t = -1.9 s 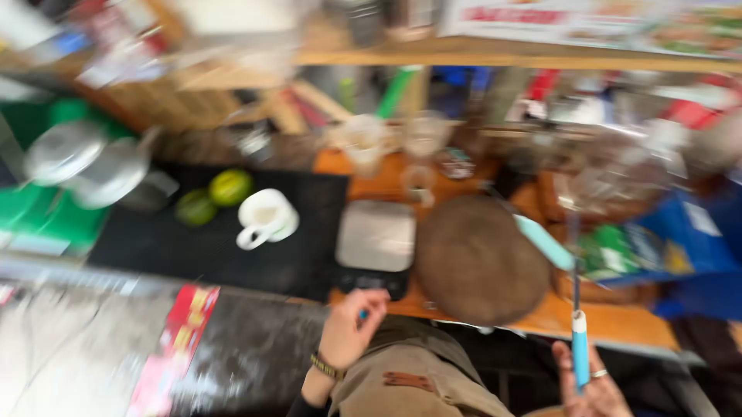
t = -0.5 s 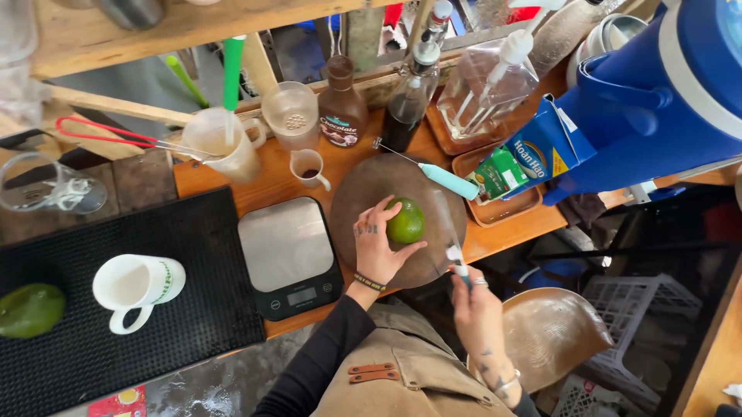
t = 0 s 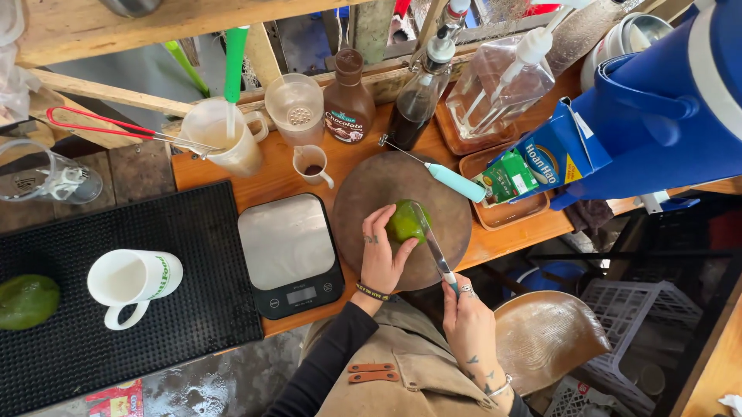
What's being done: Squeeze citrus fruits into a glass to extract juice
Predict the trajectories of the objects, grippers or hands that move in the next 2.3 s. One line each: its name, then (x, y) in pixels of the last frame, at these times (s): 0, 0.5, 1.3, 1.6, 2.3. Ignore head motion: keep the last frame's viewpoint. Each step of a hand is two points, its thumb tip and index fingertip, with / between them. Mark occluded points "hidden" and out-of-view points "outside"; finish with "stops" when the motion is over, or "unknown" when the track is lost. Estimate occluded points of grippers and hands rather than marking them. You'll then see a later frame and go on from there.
knife with blue handle: (441, 259) (430, 240) (422, 241) (421, 250) (421, 260)
left hand: (414, 238)/(394, 207) (413, 237)/(395, 208) (409, 232)/(391, 204) (409, 233)/(420, 210) (410, 233)/(418, 212)
right hand: (448, 288)/(448, 279) (435, 267)/(445, 270) (424, 265)/(433, 263) (423, 272)/(433, 273) (431, 290)/(431, 284)

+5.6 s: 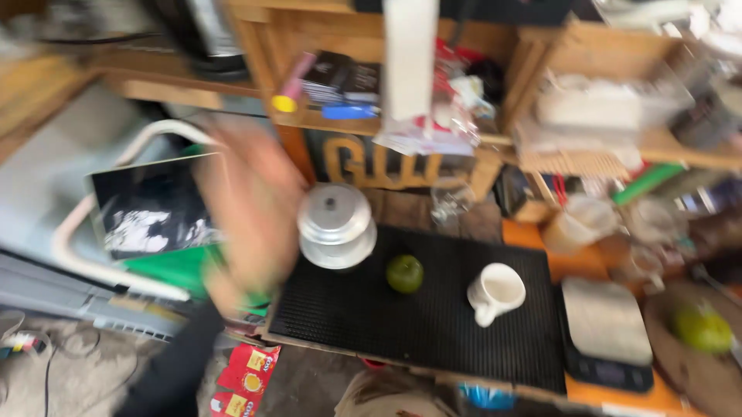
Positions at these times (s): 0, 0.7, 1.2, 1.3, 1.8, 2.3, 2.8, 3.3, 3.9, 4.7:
knife with blue handle: hidden outside outside outside outside outside (731, 370) (719, 374) (702, 379) (712, 410)
yellow-green citrus fruit: (701, 329) (701, 329) (698, 308) stops
dark green citrus fruit (whole, then a half): (405, 273) (439, 298) (680, 392) (717, 390) (741, 363) (741, 360) (732, 362) (736, 364) (731, 359) (738, 368)
left hand: (274, 170)/(256, 149) (484, 311)/(453, 273) outside/(697, 363) outside/(736, 364) outside outside outside outside stops

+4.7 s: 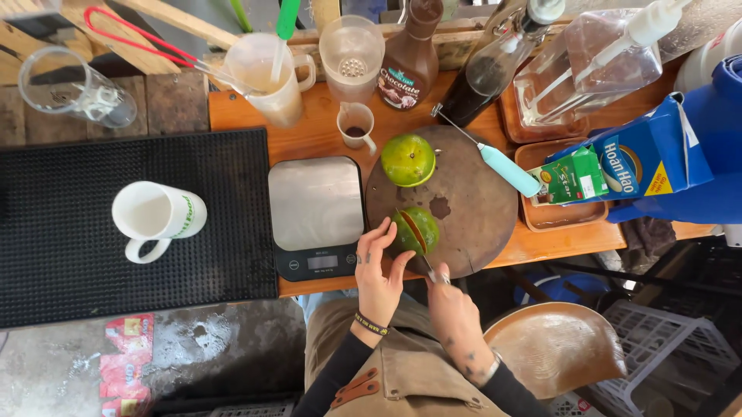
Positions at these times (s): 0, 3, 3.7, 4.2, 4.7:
knife with blue handle: (424, 262) (449, 239) stops
dark green citrus fruit (whole, then a half): (416, 231) hidden (147, 282) (161, 278) (168, 273)
clear plastic cup with strainer top: (352, 59) (276, 184) (163, 286) (187, 275) (191, 274)
white mug with green lettering: (158, 213) (158, 213) (158, 213) (146, 216) (18, 195)
left hand: (408, 249)/(396, 227) (287, 222)/(186, 178) (179, 316)/(71, 275) (118, 250)/(134, 250) (19, 229)/(32, 233)

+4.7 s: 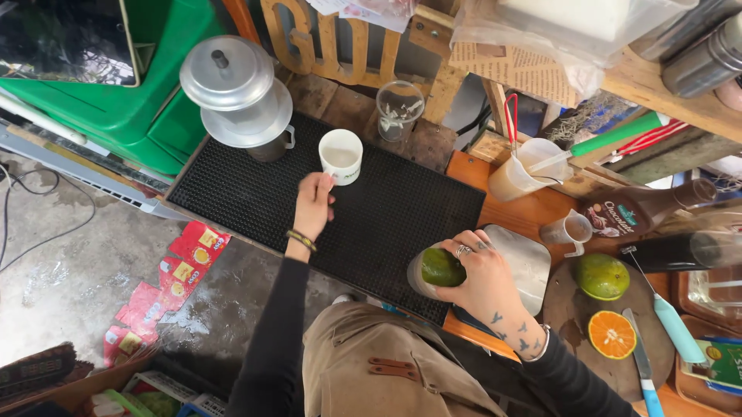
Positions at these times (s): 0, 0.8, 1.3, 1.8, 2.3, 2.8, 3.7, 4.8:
dark green citrus fruit (whole, then a half): (442, 266) (463, 230) (451, 233) (444, 235) (444, 234) (467, 226) (454, 227) (457, 223)
clear plastic cup with strainer top: (427, 273) (432, 247) (427, 246) (427, 244) stops
left hand: (326, 177)/(326, 183) (449, 281)/(430, 217) (451, 275)/(426, 214) stops
right hand: (437, 289)/(441, 247) (444, 248)/(458, 204) (428, 259)/(452, 204) (425, 243)/(446, 224) (425, 241)/(443, 225) (440, 251)/(468, 204) (426, 230)/(448, 219) (436, 234)/(457, 203)

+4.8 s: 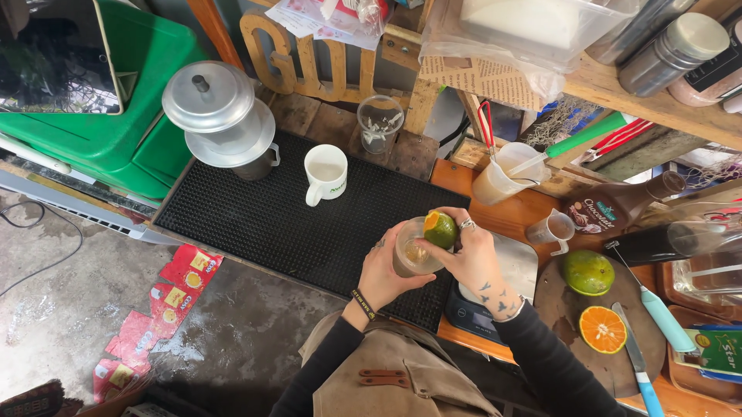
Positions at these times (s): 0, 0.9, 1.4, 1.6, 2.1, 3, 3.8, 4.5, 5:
dark green citrus fruit (whole, then a half): (439, 229) (440, 226) (445, 222) (440, 228) (445, 234) (449, 218) (447, 230) (446, 214) (446, 230)
right hand: (420, 241)/(439, 210) (422, 227)/(435, 223) (425, 242)/(446, 203) (420, 238)/(442, 211) (424, 234)/(448, 227) (428, 245)/(448, 207) (430, 227)/(450, 233) (431, 229)/(458, 184) (427, 227)/(453, 227)

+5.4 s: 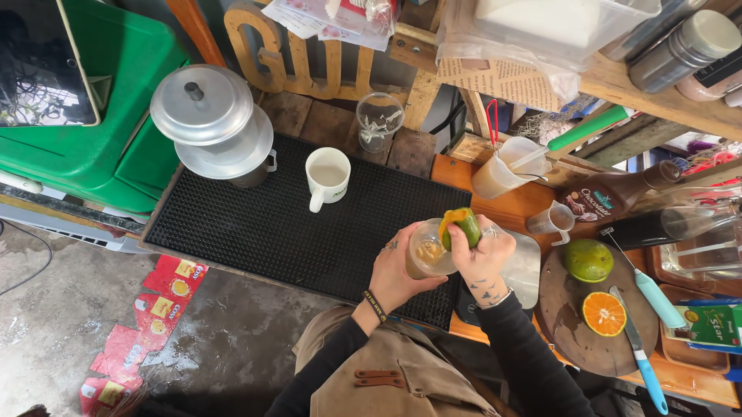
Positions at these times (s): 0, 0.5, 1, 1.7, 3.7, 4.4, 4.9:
dark green citrus fruit (whole, then a half): (460, 228) (468, 211) (470, 229) (465, 224) (466, 223) (450, 225) (440, 228)
left hand: (450, 279)/(423, 225) (449, 280)/(422, 224) (448, 279)/(422, 224) (448, 290)/(413, 212) unknown
right hand: (449, 225)/(468, 237) (457, 225)/(464, 203) (453, 232)/(476, 225) (459, 216)/(471, 236) (476, 215)/(466, 210) (439, 236)/(461, 211) (429, 225)/(455, 229)

